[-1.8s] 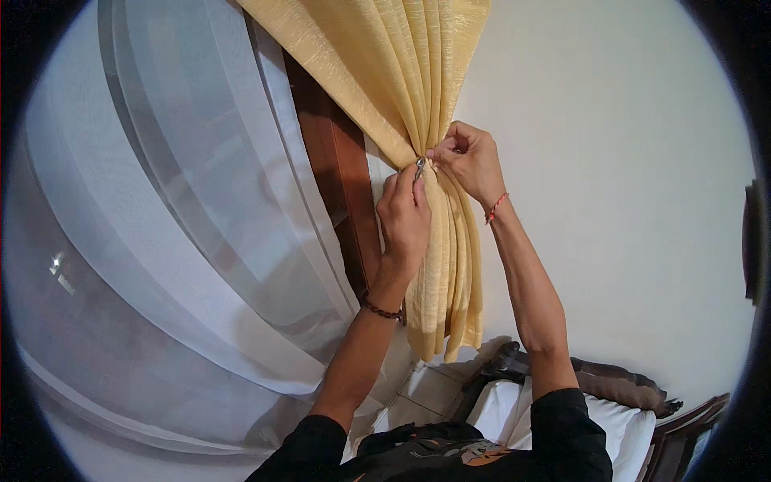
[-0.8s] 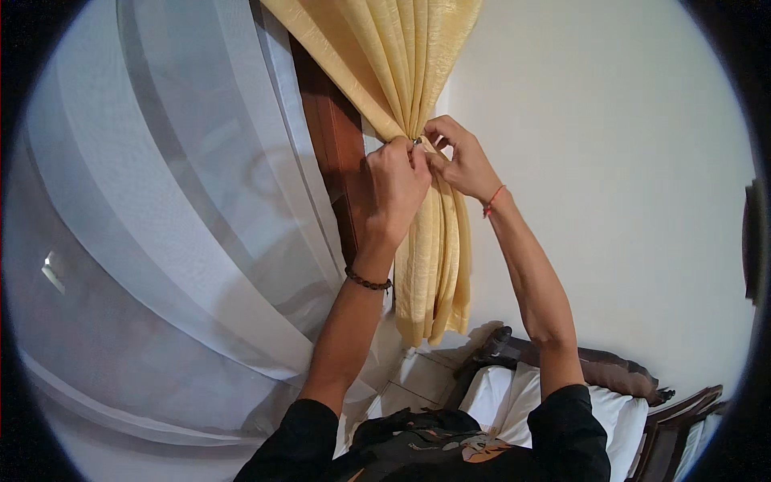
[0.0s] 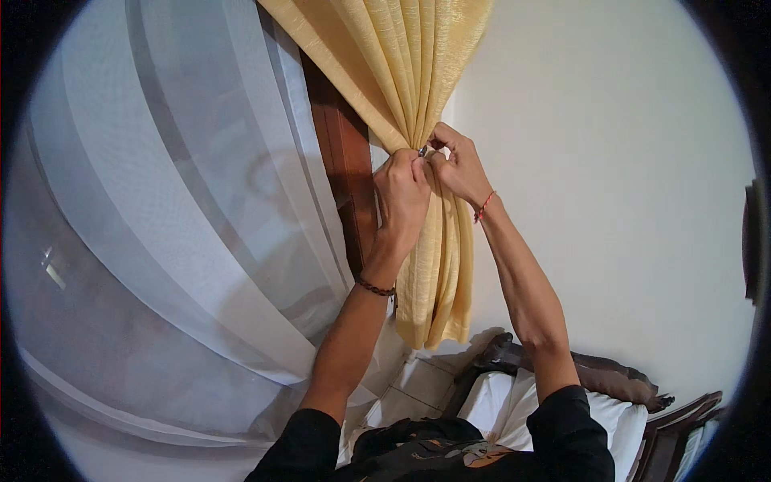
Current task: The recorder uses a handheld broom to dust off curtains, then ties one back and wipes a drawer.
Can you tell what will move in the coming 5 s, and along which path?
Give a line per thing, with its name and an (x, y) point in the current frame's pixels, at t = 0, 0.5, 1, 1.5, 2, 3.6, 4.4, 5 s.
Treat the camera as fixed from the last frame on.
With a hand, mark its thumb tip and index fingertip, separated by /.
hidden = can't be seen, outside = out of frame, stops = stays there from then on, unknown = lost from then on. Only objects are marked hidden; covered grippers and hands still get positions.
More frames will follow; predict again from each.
left hand: (418, 160)/(416, 157) (416, 171)/(411, 160) (416, 271)/(412, 257) (365, 405)/(366, 396) outside unknown
right hand: (440, 157)/(430, 144) (446, 176)/(433, 141) (455, 192)/(452, 155) (386, 337)/(378, 307) outside unknown

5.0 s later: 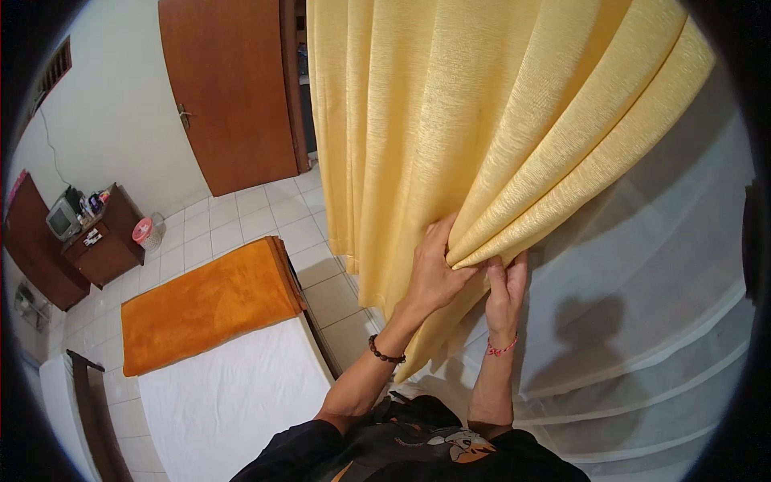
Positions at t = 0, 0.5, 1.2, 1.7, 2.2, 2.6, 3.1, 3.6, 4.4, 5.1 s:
yellow curtain: (470, 151) (438, 134) (396, 93) (386, 95) (385, 81) (381, 84) (385, 77) (388, 84) (352, 91) (349, 110)
left hand: (484, 261)/(459, 210) (434, 233)/(417, 216) (399, 160)/(376, 142) (380, 155)/(363, 147) (355, 142)/(343, 125) (351, 137)/(346, 119) (348, 123)/(343, 96) (346, 142)/(357, 117) (329, 147)/(337, 132) (351, 145)/(352, 130)
right hand: (498, 256)/(510, 230) (457, 220)/(471, 200) (408, 181)/(417, 166) (393, 170)/(395, 161) (370, 161)/(385, 152) (363, 162)/(378, 149) (380, 156)/(396, 147) (374, 147)/(390, 150) (344, 138)/(356, 142) (328, 149)/(347, 157)

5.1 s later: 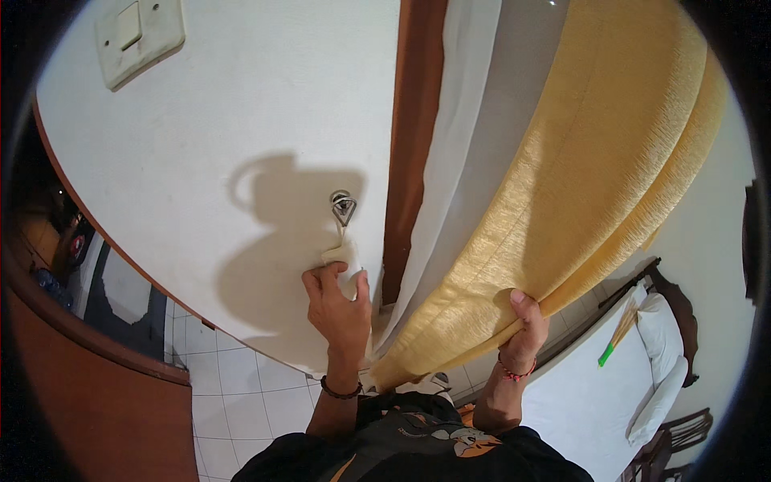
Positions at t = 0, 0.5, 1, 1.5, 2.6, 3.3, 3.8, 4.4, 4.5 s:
yellow curtain: (572, 211) (601, 257) (591, 262) (575, 223) (523, 196) (457, 178) (482, 174) (465, 179) (460, 181)
cream fabric curtain tieback: (342, 265) (341, 292) (419, 274) (414, 267) (478, 337) (392, 280) (346, 283) (361, 237) (355, 242)
left hand: (361, 277)/(329, 262) (346, 302)/(342, 297) (450, 286)/(458, 264) (448, 263)/(470, 271) (445, 280)/(441, 260) (403, 321)/(360, 265) (323, 291)/(327, 267) (304, 231)/(308, 218) (308, 252)/(309, 240)
right hand: (520, 294)/(517, 271) (540, 350)/(547, 321) (545, 358)/(550, 312) (514, 327)/(507, 319) (488, 342)/(527, 284) (406, 324)/(389, 267) (391, 288)/(393, 237) (378, 251)/(383, 245) (373, 260)/(376, 251)

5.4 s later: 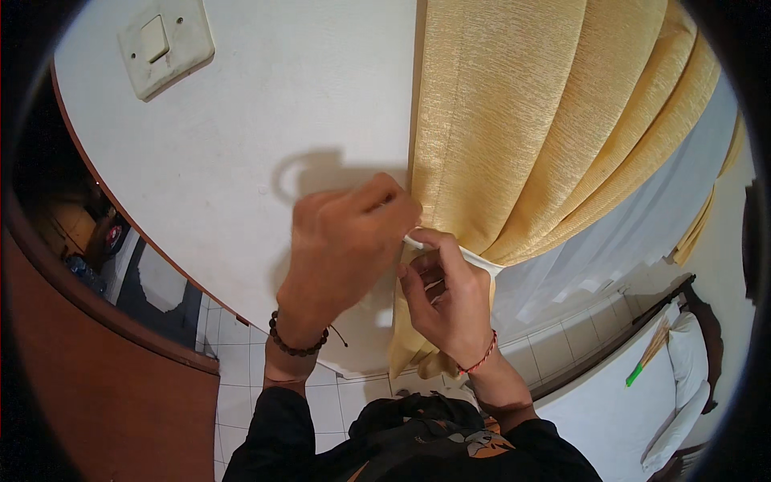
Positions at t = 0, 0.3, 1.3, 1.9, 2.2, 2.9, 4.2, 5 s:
yellow curtain: (506, 169) (506, 169) (508, 168) (479, 122) (479, 122) hidden hidden hidden
cream fabric curtain tieback: (472, 258) (455, 255) (442, 255) (352, 271) (352, 271) hidden hidden hidden
stick broom with green handle: (648, 354) (648, 354) (648, 354) (648, 354) (648, 354) (648, 354) (647, 351) (654, 326)
left hand: (404, 223)/(405, 212) (388, 206)/(384, 194) (441, 295)/(443, 266) (539, 344)/(549, 336) (583, 304)/(600, 297) (644, 313)/(652, 313) (661, 283)/(662, 282) (666, 283)/(667, 277)
right hand: (406, 271)/(415, 237) (395, 279)/(411, 216) (505, 262)/(519, 227) (478, 330)/(487, 296) (534, 324)/(535, 307) (605, 348)/(610, 337) (618, 374)/(621, 381) (627, 360)/(629, 363)

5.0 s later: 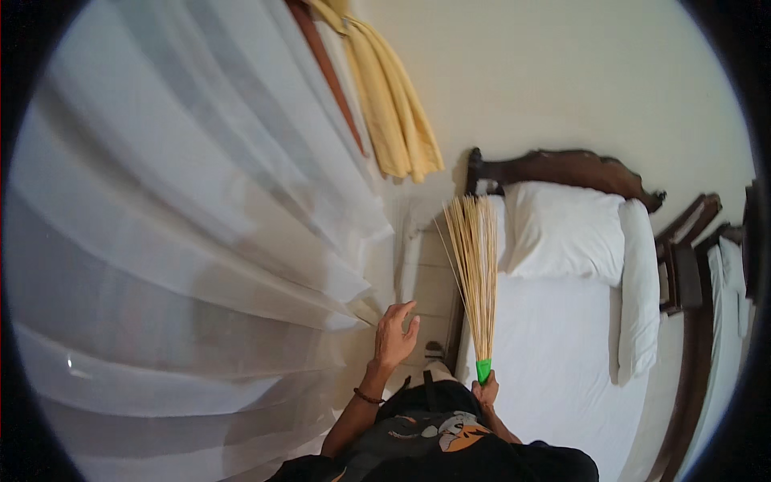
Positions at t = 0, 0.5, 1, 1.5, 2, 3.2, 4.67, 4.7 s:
stick broom with green handle: (478, 295) (311, 168) (340, 188) (477, 223) (458, 137) (443, 66) (346, 182) (315, 195)
white sheer curtain panel: (241, 157) (241, 157) (172, 212) (195, 188) (195, 188) (207, 106) (148, 242) (150, 238)
left hand: (417, 322)/(412, 304) (341, 278)/(304, 251) (323, 308)/(282, 287) (344, 274)/(333, 251) (382, 94)/(375, 65) (360, 72)/(347, 49) (323, 339)/(296, 300) (323, 343)/(298, 305)
right hand: (477, 381)/(485, 375) (375, 292)/(374, 271) (392, 329)/(387, 310) (426, 344)/(430, 343) (422, 266)/(423, 264) (431, 198)/(423, 197) (393, 354)/(390, 352) (388, 356)/(389, 353)

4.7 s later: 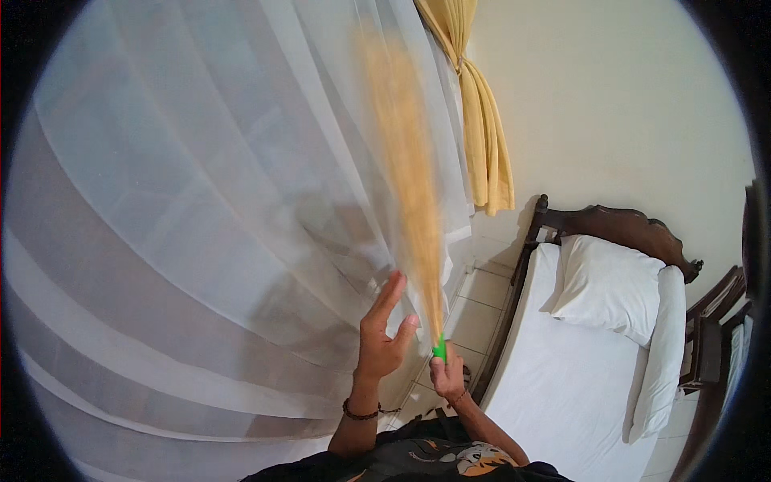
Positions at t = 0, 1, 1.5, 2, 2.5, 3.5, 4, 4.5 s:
stick broom with green handle: (416, 199) (454, 160) (351, 312) (273, 298) (548, 241) (409, 271) (406, 360) (397, 381)
white sheer curtain panel: (277, 181) (170, 189) (213, 174) (232, 199) (216, 203) (228, 207) (241, 274) (242, 284)
left hand: (411, 317)/(398, 278) (333, 345)/(304, 315) (276, 397)/(244, 381) (280, 380)/(231, 376) (263, 388)/(226, 394) (203, 414)/(203, 415) (242, 404)/(238, 407) (234, 408)/(232, 416)
right hand: (443, 357)/(442, 358) (418, 375)/(420, 363) (406, 390)/(410, 381) (379, 378)/(382, 364) (461, 381)/(456, 371) (399, 358)/(397, 366) (385, 423)/(383, 430) (375, 452)/(380, 454)

